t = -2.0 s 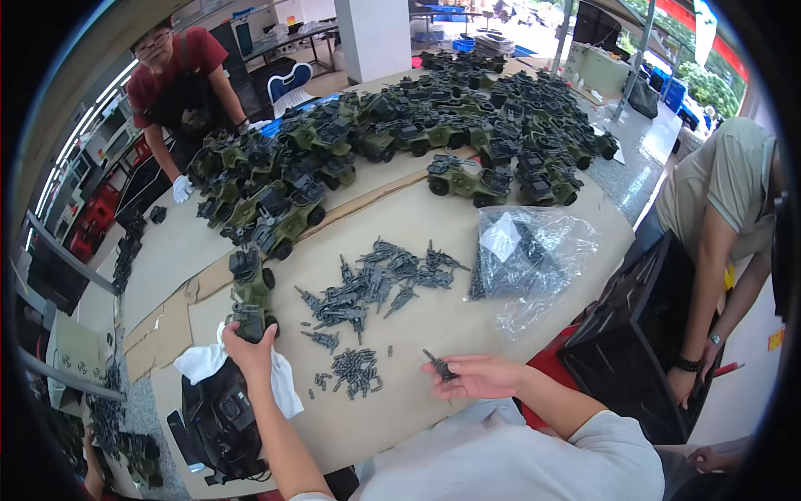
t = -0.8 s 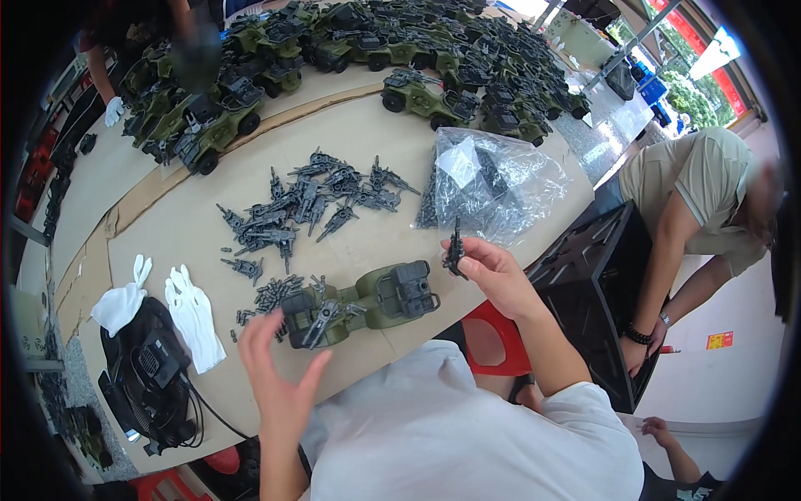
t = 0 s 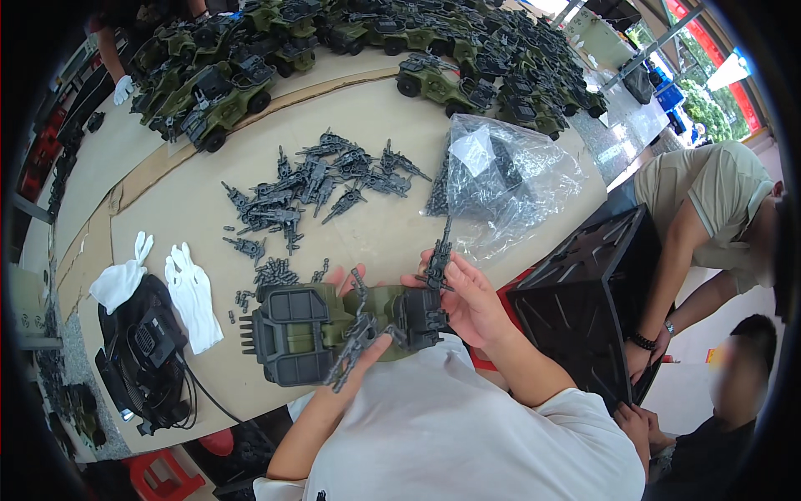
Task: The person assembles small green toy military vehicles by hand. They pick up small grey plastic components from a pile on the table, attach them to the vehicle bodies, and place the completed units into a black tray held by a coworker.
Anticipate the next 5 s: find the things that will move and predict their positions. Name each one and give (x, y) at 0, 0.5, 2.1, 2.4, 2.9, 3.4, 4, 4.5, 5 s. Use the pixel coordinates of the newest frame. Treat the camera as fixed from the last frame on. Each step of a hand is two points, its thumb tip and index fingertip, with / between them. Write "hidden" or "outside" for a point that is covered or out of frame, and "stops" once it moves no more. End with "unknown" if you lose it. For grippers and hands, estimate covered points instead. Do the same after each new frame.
green toy military vehicle: (344, 328) (311, 328) (358, 358) (362, 355) (359, 362) (362, 283) (589, 172) (576, 170) (538, 135)
grey plastic toy gun: (438, 261) (424, 296) hidden hidden hidden (466, 304) hidden hidden hidden
left hand: (388, 333)/(351, 279) (341, 329)/(309, 293) (412, 360)/(388, 319) (418, 360)/(400, 318) (418, 364)/(404, 322) (371, 306)/(357, 253) (250, 271)/(253, 244) (260, 248)/(260, 221) (245, 227)/(238, 206)
right hand: (450, 268)/(424, 255) (434, 315)/(420, 285) (457, 262)/(399, 311) (457, 269)/(402, 310) (448, 277)/(400, 309) (445, 334)/(433, 261) (581, 197)/(597, 200) (566, 193)/(592, 191) (632, 434)/(664, 433)

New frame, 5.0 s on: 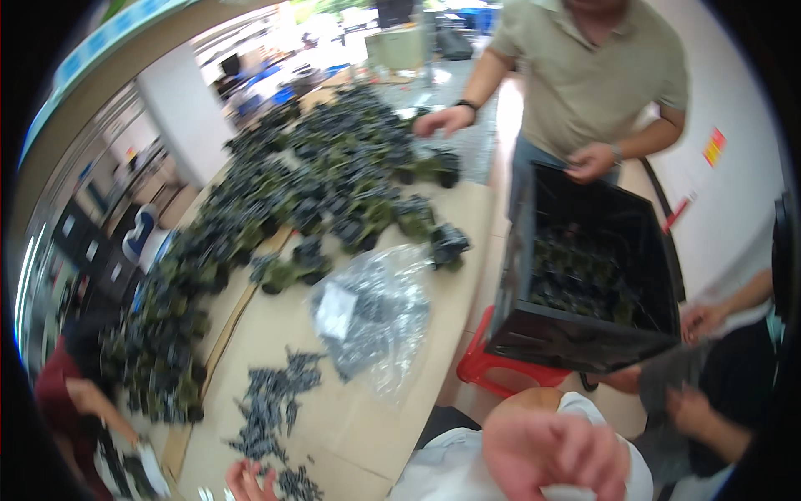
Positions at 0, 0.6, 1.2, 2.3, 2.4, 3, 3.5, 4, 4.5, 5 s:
grey plastic toy gun: hidden hidden (280, 425) (310, 477) (314, 477) (320, 478) (335, 481) (346, 488) (356, 487) (357, 483)
small grey plastic peg: hidden hidden hidden (310, 446) (309, 455) (316, 471) hidden hidden hidden hidden
left hand: (245, 454)/(237, 439) (199, 406)/(175, 403) (210, 400)/(188, 394) (313, 485)/(301, 460) (316, 486)/(305, 461) (313, 485)/(313, 458) (334, 485)/(331, 460) (322, 493)/(348, 465) (332, 491)/(362, 467) (337, 493)/(365, 465)
right hand: outside outside (290, 425)/(281, 417) (316, 450)/(309, 443) (314, 460)/(306, 450) (325, 475)/(315, 468) (346, 482)/(340, 474) (353, 489)/(358, 478) (368, 490)/(366, 478) (370, 488)/(369, 479)

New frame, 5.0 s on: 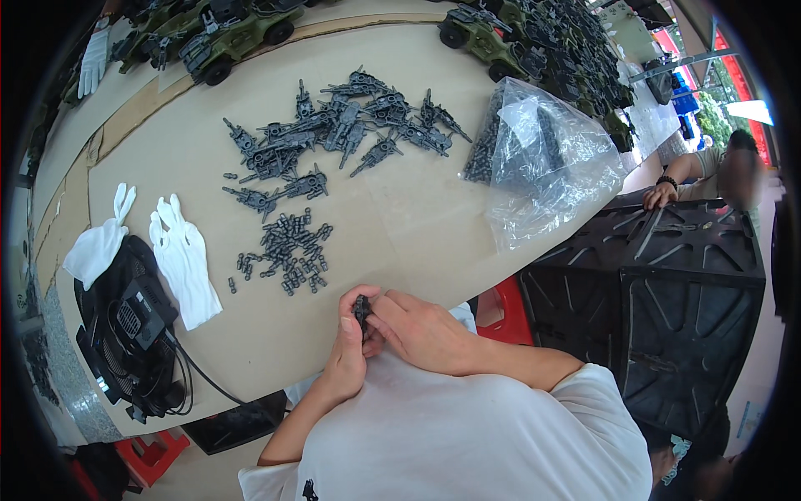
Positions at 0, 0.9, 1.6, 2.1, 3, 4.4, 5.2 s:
grey plastic toy gun: (362, 311) (362, 315) (361, 318) (357, 311) (363, 321) (361, 361) (362, 369)
left hand: (341, 315)/(375, 291) (344, 321)/(378, 286) (323, 313)/(373, 279) (347, 315)/(371, 278) (341, 294)/(385, 272) (317, 304)/(354, 345) (311, 310)/(349, 353)
right hand: (377, 327)/(377, 313) (387, 330)/(377, 319) (387, 338)/(387, 320) (380, 335)/(381, 320) (387, 334)/(390, 323) (379, 364)/(380, 357) (383, 373)/(384, 366)

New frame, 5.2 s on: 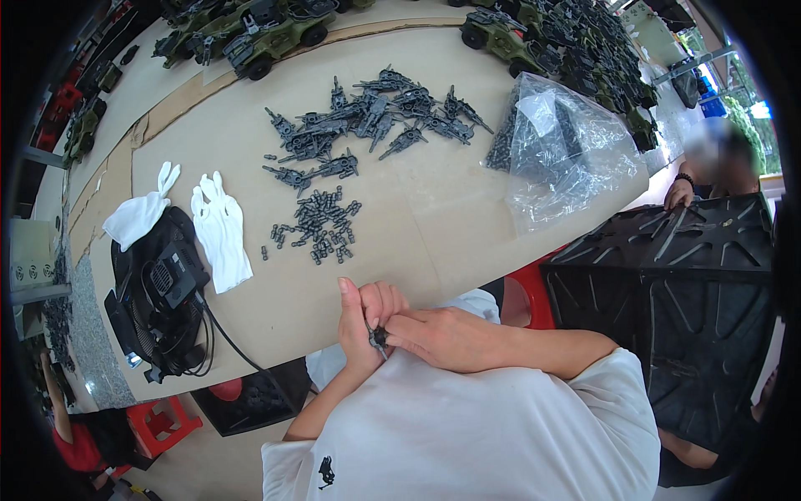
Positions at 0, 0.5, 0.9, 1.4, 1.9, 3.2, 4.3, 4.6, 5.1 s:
green toy military vehicle: (279, 41) (279, 41) (279, 41) (282, 40) (396, 202) (436, 204) (436, 204) (426, 250) (428, 241)
grey plastic toy gun: (379, 338) (375, 316) (425, 233) (475, 203) (558, 187) (517, 236) (493, 236) (503, 218) (495, 195)
left hand: (336, 278)/(369, 322) (314, 266)/(358, 300) (315, 124)/(295, 118) (270, 68)/(231, 45) (365, 261)/(311, 181) (500, 243)/(497, 232) (480, 244)/(476, 242) (443, 221)/(429, 184) (446, 222)/(430, 164)
right hand: (400, 344)/(401, 339) (393, 326)/(388, 310) (434, 226)/(417, 213) (468, 211)/(456, 197) (543, 193)/(518, 156) (537, 192)/(471, 191) (504, 228)/(460, 209) (506, 205)/(474, 191) (492, 173)/(478, 176)

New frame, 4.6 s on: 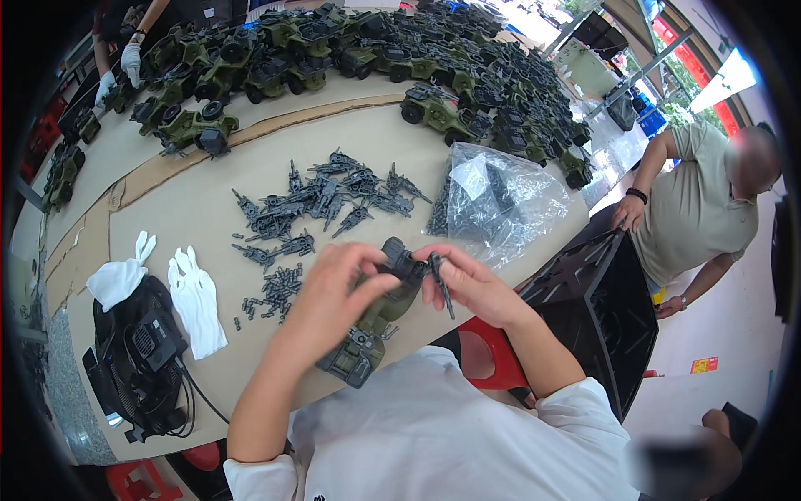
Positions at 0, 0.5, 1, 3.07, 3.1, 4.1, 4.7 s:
green toy military vehicle: (376, 313) (379, 306) (381, 308) (400, 311) (400, 311) (400, 311) (367, 309)
grey plastic toy gun: (439, 278) (432, 259) (430, 247) (404, 236) (408, 237) (400, 235) (417, 237)
left hand: (387, 287)/(373, 257) (392, 288)/(375, 238) (398, 285)/(383, 248) (402, 267)/(394, 252) (403, 267)/(395, 252) (394, 266)/(391, 259) (352, 366)/(323, 297)
right hand: (439, 266)/(413, 258) (426, 240)/(417, 244) (411, 241)/(428, 239) (424, 249)/(398, 228) (425, 249)/(400, 229) (410, 249)/(398, 230) (430, 256)/(421, 240)

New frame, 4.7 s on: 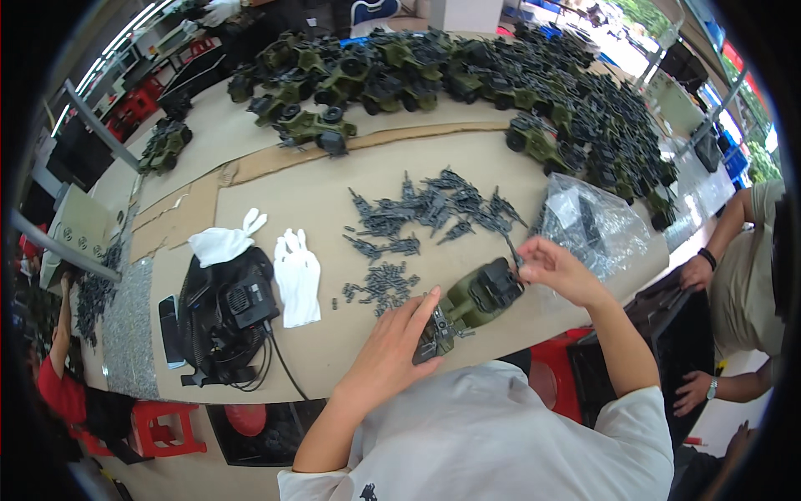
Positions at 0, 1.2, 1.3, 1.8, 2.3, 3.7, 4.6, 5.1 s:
green toy military vehicle: (463, 307) (403, 323) (396, 324) (391, 325) (395, 334) (412, 339) (422, 358) (422, 362)
grey plastic toy gun: (514, 254) (499, 289) (494, 302) (482, 310) (489, 345) (507, 372) (508, 388) hidden
left hand: (434, 359)/(425, 290) (398, 325)/(402, 299) (379, 323)/(398, 302) (369, 319)/(404, 305) (391, 342)/(403, 325) (434, 376)/(445, 357) (450, 411)/(465, 393) (451, 415)/(466, 396)
right hand: (524, 272)/(517, 257) (506, 304)/(497, 286) (502, 318)/(491, 299) (489, 327)/(482, 307) (496, 356)/(490, 334) (502, 379)/(502, 366) (527, 323)/(480, 364) (516, 326)/(478, 367)

